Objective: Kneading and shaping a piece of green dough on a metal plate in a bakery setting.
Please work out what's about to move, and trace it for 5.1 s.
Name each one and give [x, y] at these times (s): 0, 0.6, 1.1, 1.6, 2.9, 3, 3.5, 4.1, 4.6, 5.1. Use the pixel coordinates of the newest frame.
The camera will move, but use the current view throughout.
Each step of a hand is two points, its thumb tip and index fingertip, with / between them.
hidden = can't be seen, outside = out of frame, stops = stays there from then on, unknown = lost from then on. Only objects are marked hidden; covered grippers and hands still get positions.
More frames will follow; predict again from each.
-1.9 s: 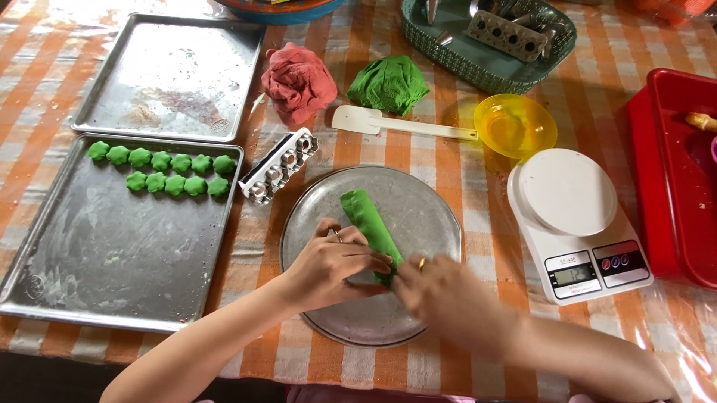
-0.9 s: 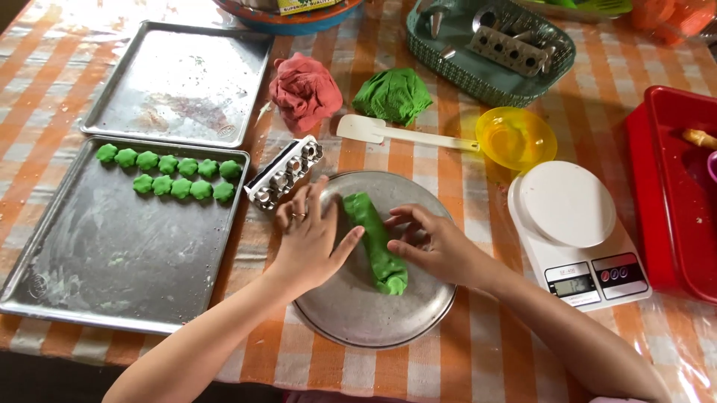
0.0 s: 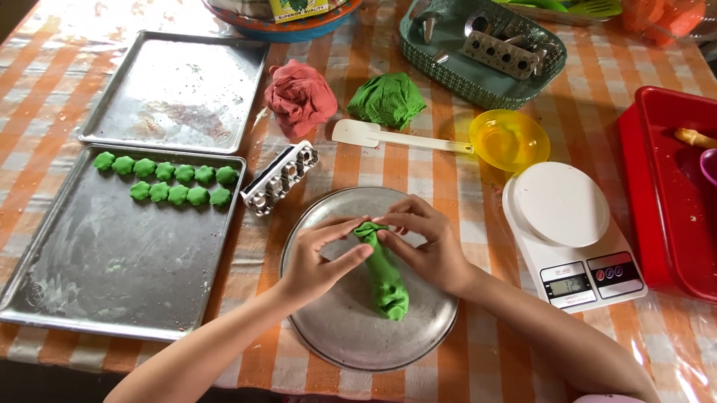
green dough piece: [383, 270] [387, 275] [386, 270] [391, 282] [386, 265] [385, 265] [386, 261] [383, 256] [387, 254] [392, 254]
left hand: [374, 250]/[371, 222] [355, 245]/[370, 226] [348, 246]/[365, 227] [359, 266]/[370, 237] [398, 317]/[395, 295] [397, 312]/[392, 293] [387, 300]/[366, 290] [386, 285]/[371, 282] [394, 299]/[384, 275] [390, 284]/[390, 263]
right hand: [373, 234]/[371, 222] [381, 229]/[376, 224] [397, 234]/[386, 226] [382, 258]/[377, 233] [401, 330]/[402, 306] [411, 306]/[402, 297] [414, 303]/[375, 280] [410, 286]/[387, 276] [392, 295]/[392, 273] [399, 296]/[391, 253]

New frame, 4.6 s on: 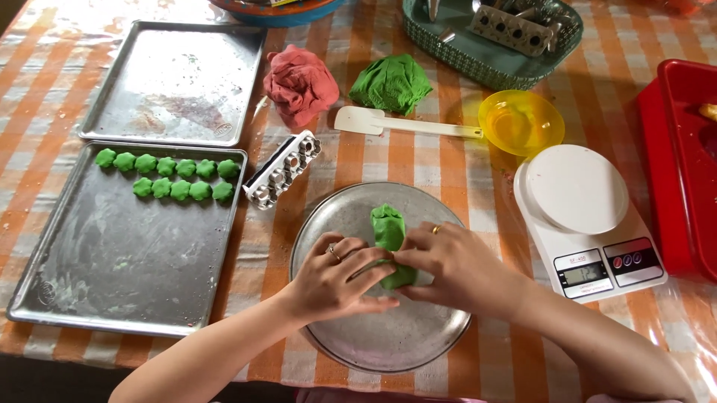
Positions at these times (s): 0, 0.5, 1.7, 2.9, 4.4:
green dough piece: [392, 246] [397, 247] [388, 236] [389, 235] [383, 212]
left hand: [400, 293]/[389, 269] [395, 278]/[394, 256] [388, 262]/[385, 238] [385, 262]/[392, 226] [376, 226]/[373, 187]
right hand: [398, 288]/[397, 266] [405, 289]/[396, 246] [386, 288]/[384, 239] [386, 258]/[393, 228] [389, 243]/[386, 179]

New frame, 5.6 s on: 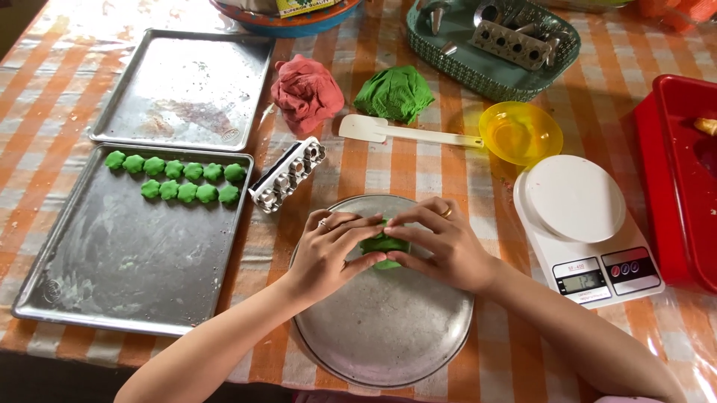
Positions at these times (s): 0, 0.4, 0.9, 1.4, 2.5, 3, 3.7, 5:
green dough piece: [384, 244] [386, 247] [388, 252] [391, 262] [391, 255] stops
left hand: [386, 252]/[383, 226] [385, 258]/[380, 238] [388, 279]/[387, 222] [397, 282]/[393, 241] [393, 275]/[390, 245] [383, 267]/[381, 238] [382, 254]/[384, 250] [388, 288]/[374, 225]
right hand: [388, 252]/[388, 235] [393, 268]/[387, 225] [389, 279]/[394, 231] [389, 270]/[373, 230] [397, 280]/[385, 240] [404, 260]/[401, 242] [388, 259]/[397, 259] [403, 283]/[388, 228]

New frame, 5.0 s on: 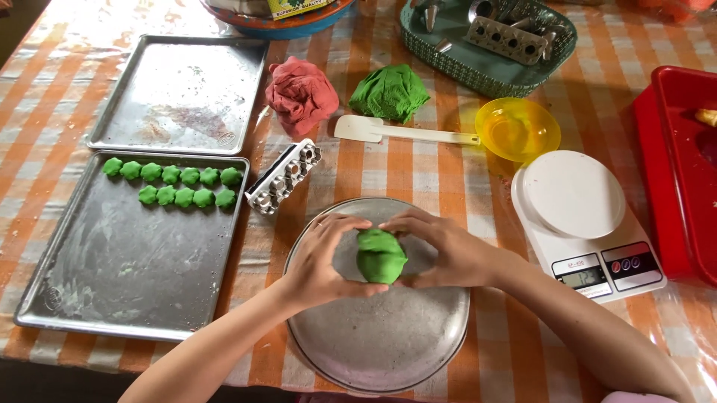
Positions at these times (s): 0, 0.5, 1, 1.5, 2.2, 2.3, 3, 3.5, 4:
green dough piece: [381, 256] [374, 267] [367, 250] [371, 254] [375, 259] [376, 260] [376, 262] [382, 260] [386, 263]
left hand: [384, 290]/[368, 227] [388, 304]/[383, 233] [382, 267]/[378, 220] [378, 260]/[378, 234] [385, 282]/[378, 233] [387, 281]/[379, 236] [387, 280]/[378, 247] [393, 286]/[380, 236] [383, 287]/[370, 257]
right hand: [398, 285]/[382, 230] [390, 297]/[372, 242] [382, 259]/[379, 237] [385, 260]/[389, 250] [383, 280]/[380, 262] [382, 281]/[382, 265] [383, 279]/[378, 269] [387, 276]/[387, 237] [381, 279]/[376, 271]

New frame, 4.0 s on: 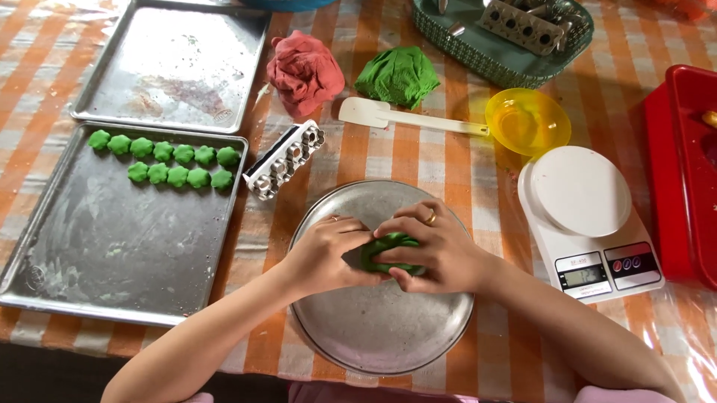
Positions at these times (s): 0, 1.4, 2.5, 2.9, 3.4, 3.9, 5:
green dough piece: [392, 254] [388, 257] [382, 259] [384, 265] [377, 254] [385, 246] [386, 258]
left hand: [388, 278]/[375, 247] [381, 260]/[373, 256] [388, 264]/[383, 246] [378, 264]/[359, 261] [388, 283]/[378, 232] [394, 277]/[385, 221] [392, 281]/[387, 239]
right hand: [388, 271]/[382, 262] [391, 257]/[383, 241] [392, 259]/[386, 236] [401, 239]/[394, 226] [388, 277]/[398, 241] [390, 266]/[390, 240] [395, 278]/[398, 251]

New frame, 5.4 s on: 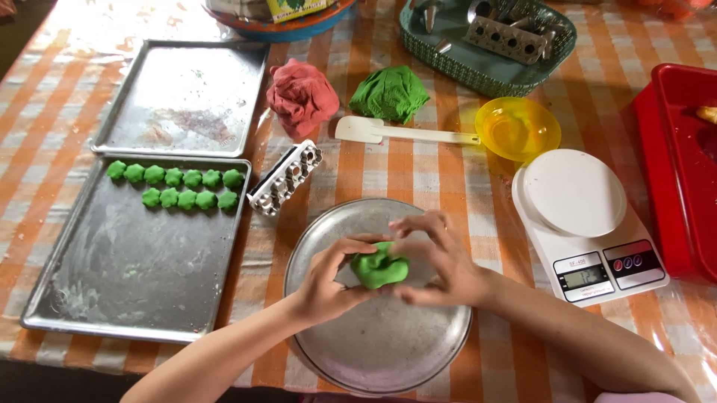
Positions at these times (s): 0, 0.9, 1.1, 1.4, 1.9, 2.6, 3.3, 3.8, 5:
left hand: [389, 284]/[377, 247] [378, 254]/[380, 241] [380, 254]/[380, 246] [382, 260]/[379, 260] [390, 283]/[375, 233] [380, 278]/[364, 238] [386, 279]/[368, 240] [382, 279]/[367, 239] [392, 299]/[378, 251]
right hand: [392, 290]/[389, 250] [383, 256]/[385, 244] [383, 254]/[385, 248] [401, 252]/[395, 226] [386, 261]/[387, 248] [374, 262]/[372, 244] [385, 252]/[381, 240] [401, 246]/[405, 249] [380, 286]/[377, 259]

